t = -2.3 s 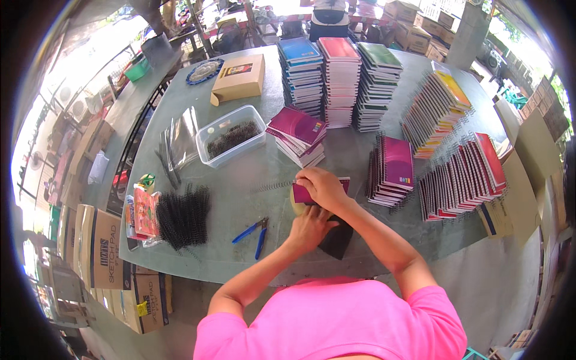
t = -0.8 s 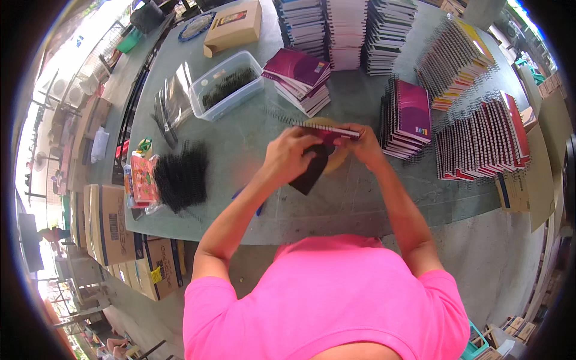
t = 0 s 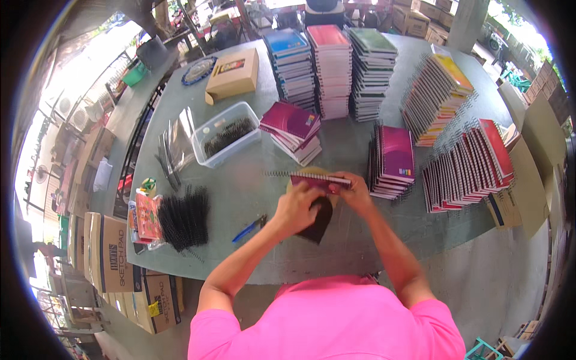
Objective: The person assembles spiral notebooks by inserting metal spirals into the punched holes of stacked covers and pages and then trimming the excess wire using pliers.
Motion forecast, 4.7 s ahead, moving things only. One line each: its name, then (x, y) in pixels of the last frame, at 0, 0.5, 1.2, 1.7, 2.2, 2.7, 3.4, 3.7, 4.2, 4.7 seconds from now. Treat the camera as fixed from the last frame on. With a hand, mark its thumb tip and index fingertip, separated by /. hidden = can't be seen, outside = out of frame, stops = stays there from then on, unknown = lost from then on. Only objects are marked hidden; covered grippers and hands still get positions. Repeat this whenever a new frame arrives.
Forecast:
purple notebook: (320, 183) (327, 183) (327, 189) (325, 189) (327, 189) (330, 188) (328, 192) (346, 181) (392, 151) (396, 151)
black rubber pad: (317, 220) (317, 212) (328, 249) stops
black spiral coil: (301, 175) (304, 175) (310, 178) (320, 182) (323, 182) (323, 182) (329, 183) (366, 183) (410, 154) (411, 150)
left hand: (310, 192)/(314, 180) (313, 187)/(316, 175) (322, 190)/(328, 180) (319, 186)/(321, 176) (323, 188)/(326, 177) (334, 187)/(337, 175) (320, 184)/(323, 159) (334, 205)/(341, 187) (350, 199)/(356, 183) (277, 136)/(291, 122)
right hand: (329, 187)/(326, 176) (334, 190)/(331, 180) (338, 190)/(334, 186) (334, 187)/(330, 177) (337, 187)/(332, 180) (340, 190)/(335, 190) (341, 190)/(338, 190) (355, 168)/(355, 154) (407, 145)/(413, 134) (401, 138)/(408, 119)

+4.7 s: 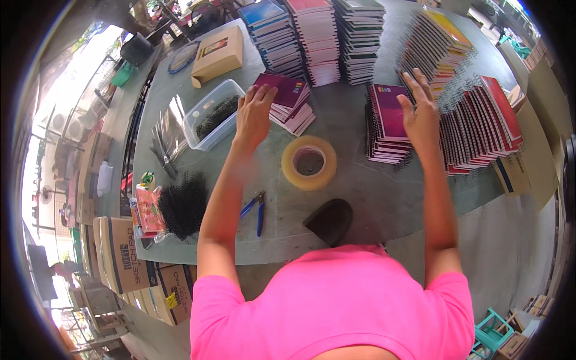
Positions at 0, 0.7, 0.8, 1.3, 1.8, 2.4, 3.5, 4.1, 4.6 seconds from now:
purple notebook: (281, 89) (309, 156) (302, 155) (294, 168) (296, 151) (295, 158) (308, 158) (309, 159) (320, 156)
black rubber pad: (329, 221) (329, 221) (329, 221) (329, 221) (329, 221) (329, 221) (329, 221) (322, 208) (290, 177)
black spiral coil: hidden hidden hidden hidden hidden (285, 187) (268, 176) (270, 159) (268, 161)
left hand: (264, 108)/(276, 92) (291, 162)/(296, 147) (296, 164)/(293, 150) (298, 172)/(294, 163) (204, 207)/(199, 213) (284, 185)/(279, 158) (281, 170)/(276, 163) (318, 199)/(318, 179) (280, 161)/(278, 147)
right hand: (397, 97)/(403, 76) (317, 157)/(315, 148) (314, 158)/(314, 149) (302, 165)/(299, 157) (306, 153)/(304, 149) (302, 153)/(296, 149) (293, 159)/(290, 152) (319, 152)/(316, 143) (328, 153)/(323, 145)

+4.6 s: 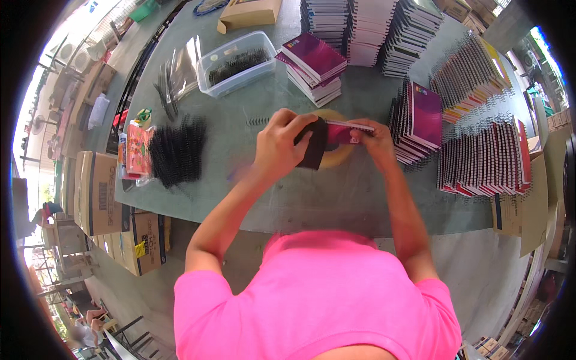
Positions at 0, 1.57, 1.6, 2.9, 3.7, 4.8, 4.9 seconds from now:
purple notebook: (342, 132) (336, 136) (335, 136) (344, 139) (326, 138) (425, 112) (426, 112)
black rubber pad: (311, 144) (328, 198) stops
black spiral coil: (286, 121) (325, 126) (324, 125) (328, 128) (320, 136) (411, 109) (413, 109)
left hand: (302, 125)/(305, 109) (325, 136)/(328, 117) (324, 137)/(326, 120) (341, 133)/(342, 125) (354, 143)/(359, 135) (291, 67)/(301, 58) (288, 67)/(299, 58)
right hand: (348, 132)/(345, 123) (343, 137)/(340, 128) (342, 136)/(340, 127) (351, 137)/(346, 130) (351, 146)/(345, 143) (402, 140)/(417, 117) (401, 136)/(419, 110)

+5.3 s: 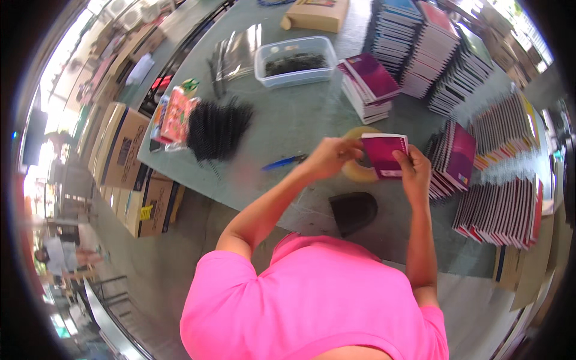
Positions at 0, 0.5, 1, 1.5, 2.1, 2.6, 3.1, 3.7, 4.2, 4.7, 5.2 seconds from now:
purple notebook: (386, 155) (368, 142) (365, 146) (374, 147) (376, 148) (382, 147) (379, 151) (378, 151) (380, 148) (375, 148) (372, 155)
black rubber pad: (354, 211) (354, 211) (354, 211) (354, 211) (354, 211) (354, 211) (354, 211) (354, 211) (341, 139) (316, 107) (349, 167)
black spiral coil: hidden hidden (233, 107) (297, 155) (319, 146) (318, 142) (321, 141) (334, 134) (348, 131) (342, 134) (332, 138)
left hand: (349, 150)/(354, 145) (239, 143)/(230, 143) (238, 121)/(231, 121) (317, 136)/(324, 119) (347, 138)/(345, 133) (344, 138)/(343, 128) (345, 140)/(347, 133) (356, 178)/(354, 167) (338, 131)/(335, 111) (309, 100)/(299, 81) (346, 153)/(353, 142)
right hand: (394, 150)/(395, 145) (372, 143)/(373, 136) (366, 144)/(366, 135) (361, 143)/(358, 136) (364, 143)/(360, 134) (357, 137)/(359, 133) (356, 147)/(361, 141) (361, 141)/(360, 132) (386, 153)/(388, 144) (378, 156)/(381, 141) (377, 157)/(375, 148)

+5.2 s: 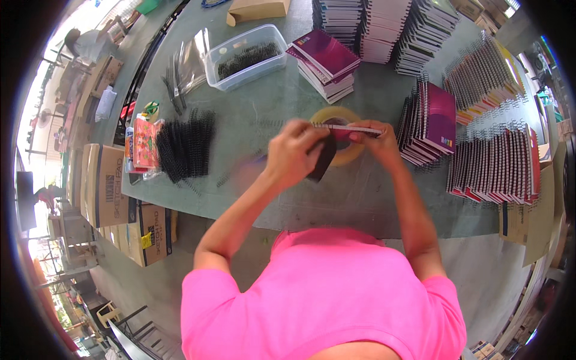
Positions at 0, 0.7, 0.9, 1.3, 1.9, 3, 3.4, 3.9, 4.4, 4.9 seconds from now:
purple notebook: (344, 134) (348, 127) (350, 131) (357, 135) (338, 139) (353, 134) (350, 134) (339, 134) (363, 134) (455, 97)
black rubber pad: (319, 155) (325, 159) (329, 136) (338, 148) (329, 206) (321, 196) stops
black spiral coil: (297, 126) (307, 118) (319, 125) (332, 124) (328, 129) (335, 126) (338, 124) (333, 123) (368, 119) (451, 110)
left hand: (314, 139)/(318, 126) (324, 138)/(329, 126) (319, 117)/(318, 103) (333, 132)/(334, 116) (341, 188)/(345, 177) (352, 137)/(351, 125) (366, 136)/(366, 125) (370, 141)/(374, 136) (362, 120)/(356, 88) (433, 107)/(447, 90)
right hand: (350, 134)/(347, 125) (349, 133)/(347, 122) (349, 140)/(347, 126) (355, 142)/(351, 128) (349, 142)/(345, 128) (364, 137)/(362, 123) (365, 139)/(359, 132) (366, 142)/(367, 135) (378, 139)/(376, 137) (434, 350)/(431, 349)

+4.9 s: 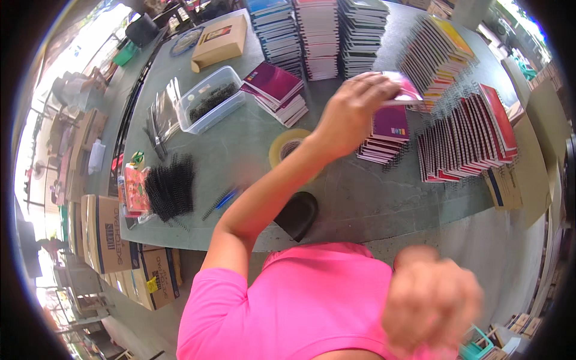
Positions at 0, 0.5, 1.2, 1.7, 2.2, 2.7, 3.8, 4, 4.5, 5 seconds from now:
purple notebook: (394, 89) (390, 108) stops
purple notebook: (273, 81) (273, 81) (273, 81) (276, 84) (277, 82) (310, 135) (286, 157) (289, 154) (293, 152) (297, 151)
black spiral coil: (217, 203) (217, 203) (217, 203) (217, 203) (217, 203) (217, 203) (220, 196) (211, 193) (206, 163) (247, 175)
left hand: (374, 106)/(383, 85) (392, 139)/(392, 120) (345, 121)/(339, 99) (292, 110)/(286, 98) (285, 103)/(284, 101) (270, 147)/(277, 138) (210, 209)/(206, 210) (210, 209)/(204, 205) (216, 160)/(207, 140) (271, 165)/(269, 154)

